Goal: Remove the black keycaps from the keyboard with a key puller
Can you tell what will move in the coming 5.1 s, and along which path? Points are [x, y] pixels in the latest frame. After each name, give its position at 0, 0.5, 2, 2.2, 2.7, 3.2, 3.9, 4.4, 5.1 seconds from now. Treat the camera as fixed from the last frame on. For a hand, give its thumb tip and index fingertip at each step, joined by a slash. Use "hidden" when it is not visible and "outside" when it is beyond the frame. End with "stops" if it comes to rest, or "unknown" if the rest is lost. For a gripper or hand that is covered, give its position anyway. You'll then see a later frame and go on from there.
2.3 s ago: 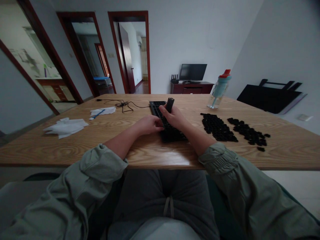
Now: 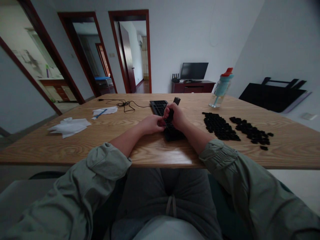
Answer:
black key puller: [173, 109] [177, 112] [174, 109] [174, 109] [175, 109] [176, 111] [177, 107] [183, 107] [190, 96]
right hand: [167, 105]/[169, 112] [170, 127]/[169, 124] [167, 123]/[167, 123] [167, 124]/[167, 123] [168, 124]/[168, 124] [168, 123]/[166, 120] [168, 107]/[173, 113] [173, 105]/[177, 113] [177, 99]/[180, 106]

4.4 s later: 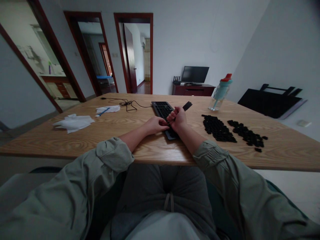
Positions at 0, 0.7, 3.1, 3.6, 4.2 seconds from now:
black key puller: [184, 109] [191, 98] [232, 86] [176, 107] [173, 109]
small black keycap: hidden hidden [217, 97] [257, 130] [257, 130]
left hand: [169, 129]/[168, 128] [163, 124]/[163, 122] [165, 123]/[164, 124] [168, 118]/[167, 119] [168, 123]/[166, 123]
right hand: [174, 106]/[178, 114] [179, 100]/[182, 107] [219, 88]/[215, 96] [175, 98]/[169, 112] [169, 102]/[166, 115]

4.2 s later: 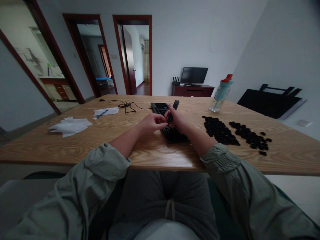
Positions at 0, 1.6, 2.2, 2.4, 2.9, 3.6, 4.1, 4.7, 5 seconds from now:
black key puller: [173, 111] [178, 109] [179, 108] [180, 108] [179, 107] [178, 108] [179, 107] [176, 109] [173, 110]
right hand: [169, 104]/[166, 117] [176, 99]/[172, 113] [176, 100]/[173, 112] [176, 100]/[173, 112] [175, 102]/[172, 113] [174, 102]/[171, 114] [174, 101]/[171, 113] [167, 108]/[169, 116] [162, 114]/[166, 119]

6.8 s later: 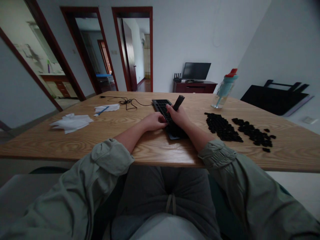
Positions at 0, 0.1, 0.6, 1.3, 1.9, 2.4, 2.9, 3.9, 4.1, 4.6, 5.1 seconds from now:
black key puller: [176, 106] [175, 106] [176, 105] [181, 108] [182, 121] [179, 123] [181, 129] [180, 121] [182, 122] [181, 123] [184, 128]
right hand: [167, 105]/[168, 113] [166, 104]/[168, 112] [167, 105]/[168, 113] [172, 112]/[172, 113] [172, 119]/[173, 123] [169, 121]/[170, 124] [171, 129]/[171, 128] [168, 121]/[170, 121] [169, 122]/[170, 122] [170, 123]/[173, 118] [177, 131]/[174, 127]

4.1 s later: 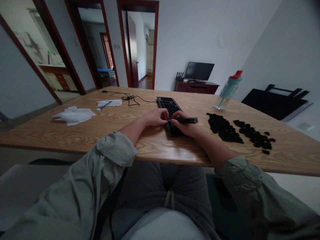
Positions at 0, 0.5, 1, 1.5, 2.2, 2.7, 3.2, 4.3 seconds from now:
black key puller: [186, 121] [184, 121] [187, 127] [188, 123] [181, 128] [180, 127] [179, 118] [180, 105]
right hand: [172, 120]/[173, 120] [173, 121]/[176, 116] [180, 129]/[177, 125] [182, 126]/[178, 121] [174, 130]/[173, 125] [173, 128]/[174, 125] [170, 121]/[172, 119] [168, 116]/[169, 115]

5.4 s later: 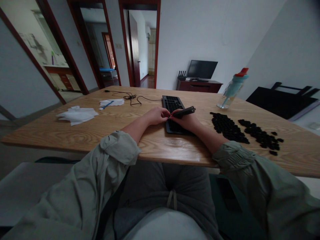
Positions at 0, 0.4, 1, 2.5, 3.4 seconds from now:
black key puller: [183, 112] [182, 106] [176, 102] [188, 98] hidden
long black spacebar keycap: hidden hidden hidden [169, 112] [169, 104]
left hand: [167, 119]/[171, 117] [169, 120]/[170, 118] [168, 122]/[170, 118] [170, 119]/[170, 112] [169, 105]/[165, 105]
right hand: [171, 118]/[171, 115] [169, 116]/[170, 114] [167, 114]/[166, 113] [177, 102]/[176, 108] [169, 115]/[174, 119]

